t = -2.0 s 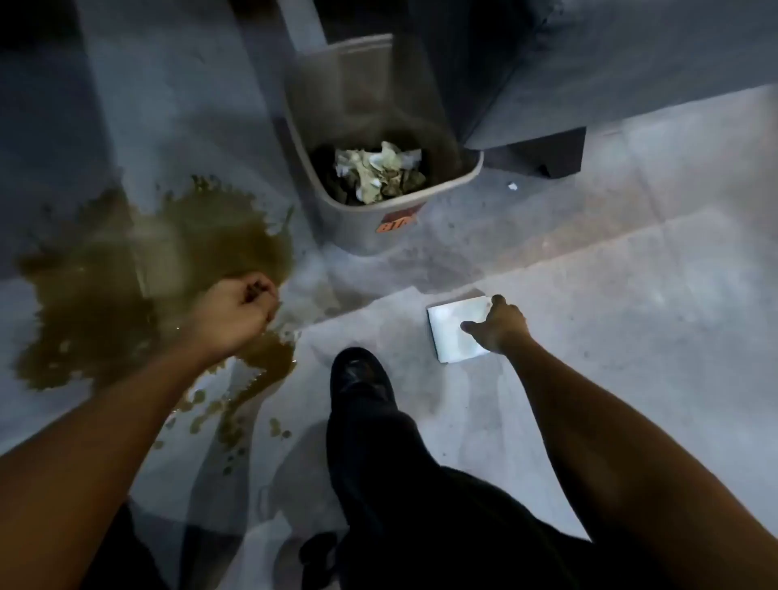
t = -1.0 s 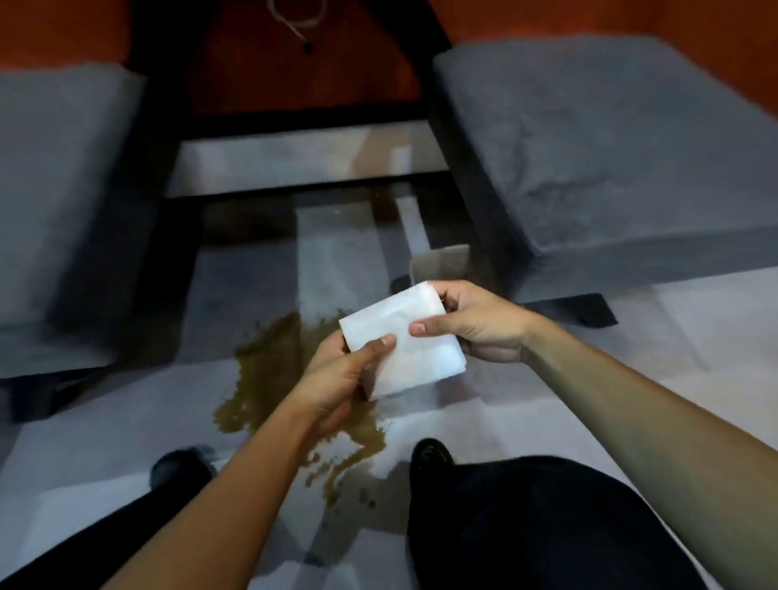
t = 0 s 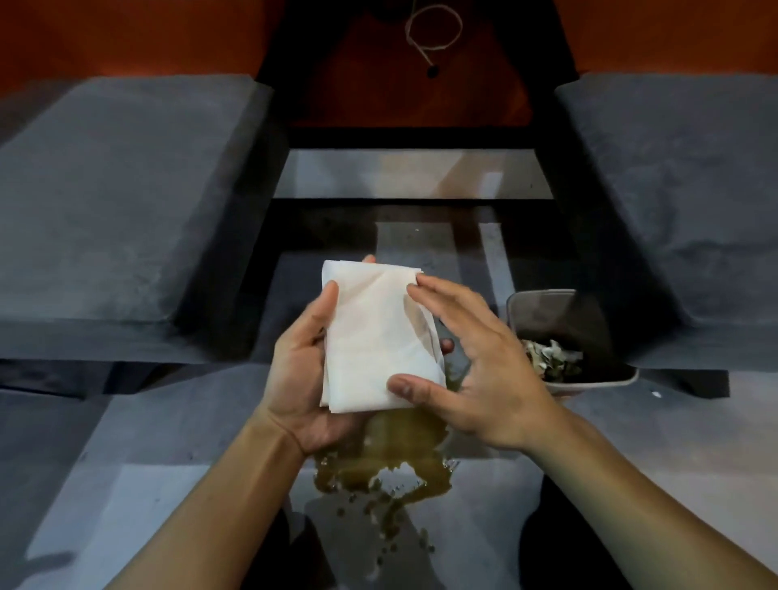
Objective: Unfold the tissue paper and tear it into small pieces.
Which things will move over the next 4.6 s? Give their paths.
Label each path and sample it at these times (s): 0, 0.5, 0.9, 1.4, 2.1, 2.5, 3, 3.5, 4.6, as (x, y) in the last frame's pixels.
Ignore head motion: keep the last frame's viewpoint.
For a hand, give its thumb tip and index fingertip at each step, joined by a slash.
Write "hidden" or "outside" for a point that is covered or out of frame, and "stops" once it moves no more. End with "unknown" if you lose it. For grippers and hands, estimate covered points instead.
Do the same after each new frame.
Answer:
folded white tissue paper stack: (377, 337) (369, 366) (368, 347) (403, 330) (485, 302) (505, 310) (455, 375) (441, 362) (420, 403)
left hand: (340, 285)/(388, 267) (340, 312)/(383, 311) (349, 298)/(416, 342) (363, 290)/(429, 312) (414, 347)/(413, 319) (430, 367)/(431, 309) (467, 401)/(465, 368) (441, 327)/(446, 336) (438, 382)/(408, 329)
right hand: (392, 382)/(411, 284) (410, 321)/(407, 313) (374, 385)/(375, 345) (437, 329)/(423, 329) (588, 259)/(565, 252) (553, 255)/(535, 253) (483, 268)/(472, 269) (493, 251)/(463, 255) (417, 376)/(407, 287)

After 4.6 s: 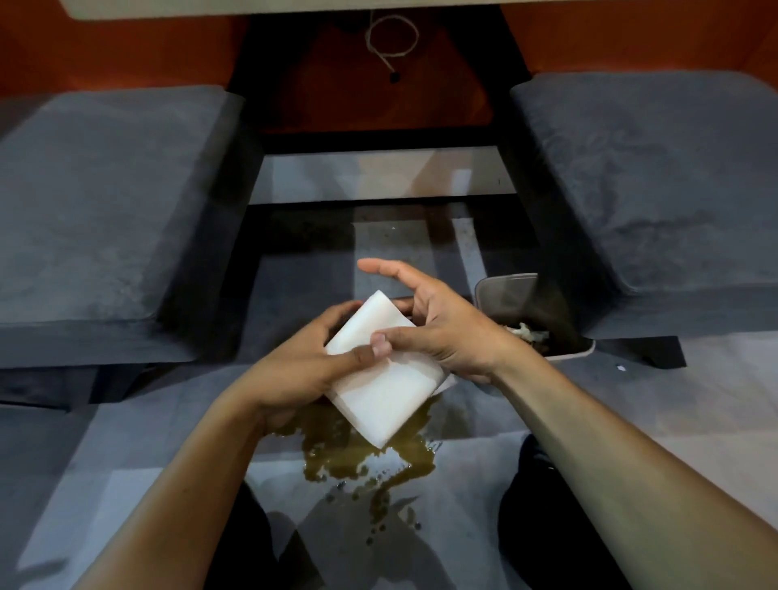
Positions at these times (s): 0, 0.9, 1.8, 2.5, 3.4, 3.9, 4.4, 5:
folded white tissue paper stack: (382, 369) (380, 347) (308, 477) (258, 443) outside outside outside outside
left hand: (394, 346)/(372, 309) (339, 328)/(338, 302) (289, 472)/(312, 417) (149, 442)/(171, 392) outside outside outside outside
right hand: (377, 344)/(366, 268) (409, 404)/(400, 342) (333, 456)/(305, 433) (512, 430)/(497, 408) outside outside outside outside

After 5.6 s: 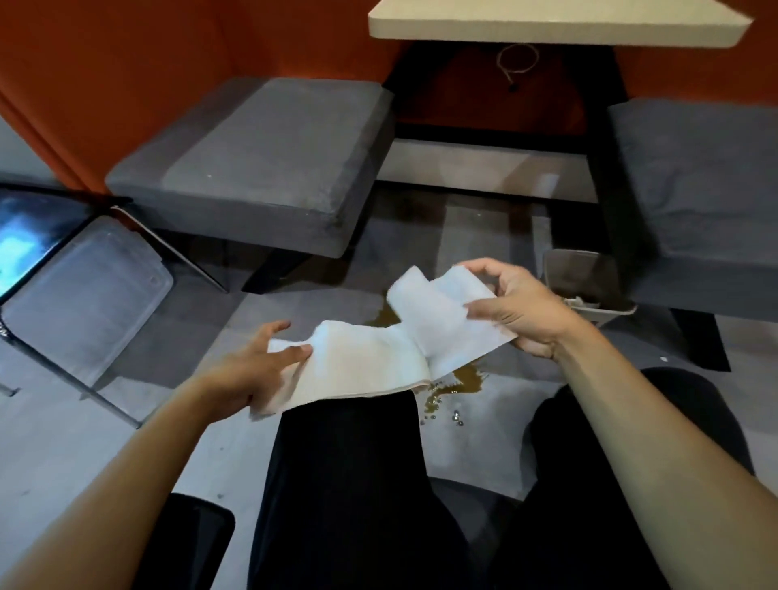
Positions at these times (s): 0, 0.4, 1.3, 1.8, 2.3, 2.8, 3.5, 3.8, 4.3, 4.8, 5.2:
folded white tissue paper stack: (377, 353) (392, 339) (410, 336) (324, 287) (305, 299) (238, 343) (281, 323) (386, 306) (404, 347) (419, 347) (414, 339)
left hand: (306, 343)/(291, 324) (452, 354)/(388, 308) (418, 345)/(392, 287) (225, 226)/(239, 182) (208, 282)/(222, 216) (107, 342)/(129, 281) (191, 308)/(214, 247) (260, 335)/(285, 290) (393, 323)/(371, 310) (416, 336)/(449, 328) (446, 326)/(425, 297)
right hand: (461, 317)/(452, 277) (472, 315)/(466, 278) (477, 313)/(475, 273) (561, 283)/(554, 247) (420, 306)/(403, 272) (350, 349)/(350, 324) (410, 330)/(411, 316) (535, 262)/(541, 231) (502, 306)/(503, 272) (513, 305)/(517, 275) (507, 293)/(510, 262)

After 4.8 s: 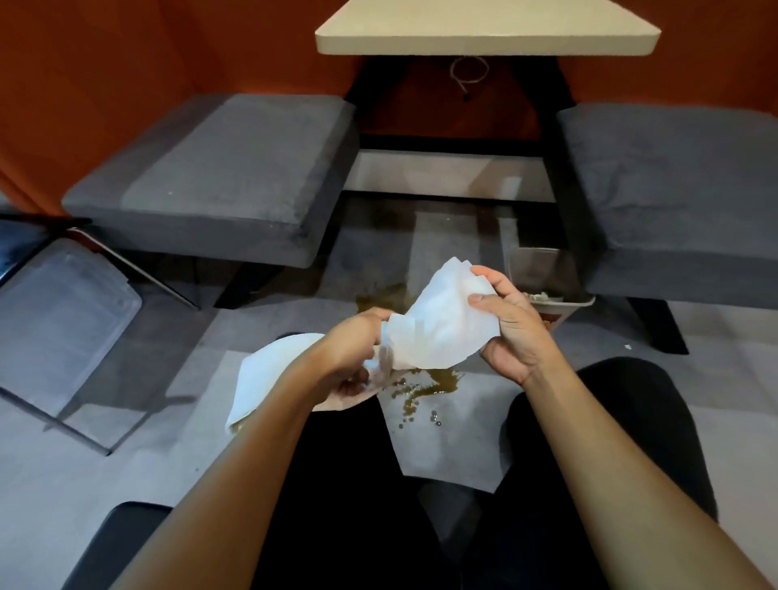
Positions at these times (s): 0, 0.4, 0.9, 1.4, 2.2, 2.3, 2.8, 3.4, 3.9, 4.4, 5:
folded white tissue paper stack: (377, 347) (371, 339) (261, 336) (153, 359) (233, 360) (253, 344) (331, 371) (362, 345) (355, 357) (280, 364) (284, 367)
left hand: (372, 336)/(404, 327) (402, 325)/(382, 299) (157, 245)/(174, 205) (37, 321)/(39, 275) (135, 351)/(157, 312) (142, 347)/(166, 310) (392, 423)/(355, 327) (344, 366)/(352, 291) (379, 358)/(349, 358) (232, 344)/(246, 313) (272, 351)/(266, 344)
right hand: (464, 301)/(467, 272) (457, 289)/(459, 260) (485, 286)/(478, 249) (270, 374)/(288, 338) (344, 346)/(357, 345) (378, 328)/(375, 323) (423, 354)/(404, 343) (412, 351)/(395, 338) (411, 356)/(399, 349) (402, 356)/(394, 352) (403, 342)/(396, 345)

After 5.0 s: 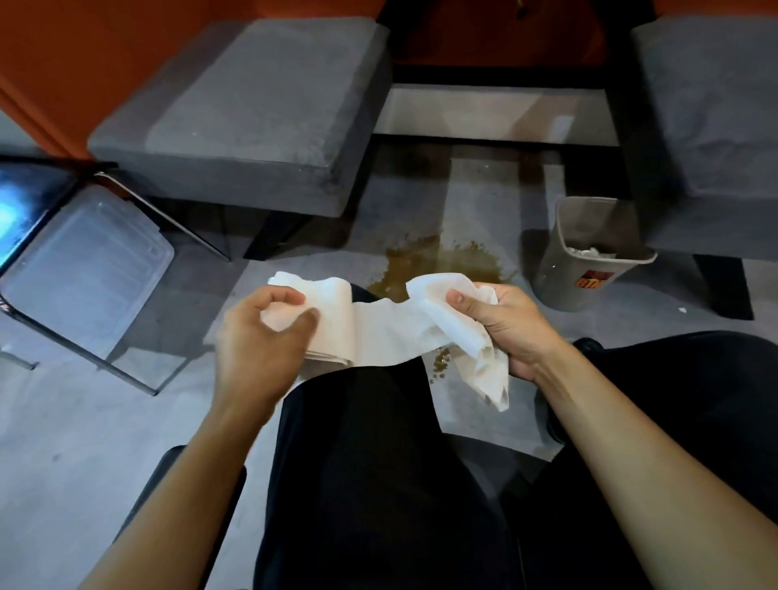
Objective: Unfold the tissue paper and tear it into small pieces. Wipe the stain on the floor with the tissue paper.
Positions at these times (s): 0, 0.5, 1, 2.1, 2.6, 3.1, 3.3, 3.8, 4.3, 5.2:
folded white tissue paper stack: (326, 321) (333, 324) (331, 318) (371, 234) (349, 316) (350, 352) (352, 360) (355, 349) stops
loose white tissue piece: hidden hidden (489, 306) (503, 263) (468, 263) (492, 290) (496, 295) (485, 307) (477, 320) (498, 313)
left hand: (309, 304)/(302, 296) (301, 331)/(306, 311) (311, 311)/(305, 273) (374, 222)/(379, 214) (350, 305)/(331, 295) (348, 364)/(323, 342) (346, 370)/(329, 350) (477, 314)/(475, 316) (476, 314)/(477, 311) (474, 310)/(469, 296)
right hand: (450, 297)/(440, 300) (474, 289)/(470, 293) (497, 283)/(495, 287) (502, 264)/(502, 248) (464, 262)/(466, 257) (487, 287)/(491, 281) (494, 288)/(500, 280) (488, 305)/(485, 301) (479, 319)/(476, 318) (509, 305)/(506, 307)

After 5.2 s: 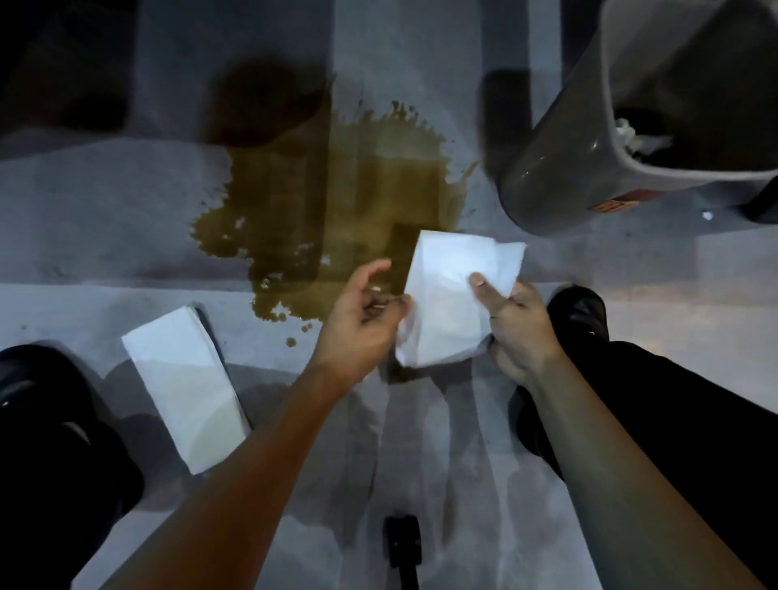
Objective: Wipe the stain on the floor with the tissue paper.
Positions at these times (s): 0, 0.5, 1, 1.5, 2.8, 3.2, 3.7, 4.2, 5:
loose white tissue piece: (452, 296) (405, 257) (476, 248) (445, 292) (415, 318) (377, 350) (339, 334) (275, 299) (307, 252)
left hand: (405, 297)/(392, 260) (394, 277)/(401, 231) (353, 257)/(361, 222) (286, 295)/(304, 275) (272, 311)/(282, 291) (264, 315)/(274, 292) (249, 311)/(260, 294) (223, 316)/(232, 295) (148, 302)/(157, 281)
right hand: (474, 275)/(466, 272) (399, 307)/(443, 196) (499, 263)/(509, 260) (410, 319)/(424, 289) (399, 368)/(395, 354) (334, 355)/(335, 353) (322, 355)/(373, 327) (286, 315)/(276, 277) (297, 263)/(294, 241)

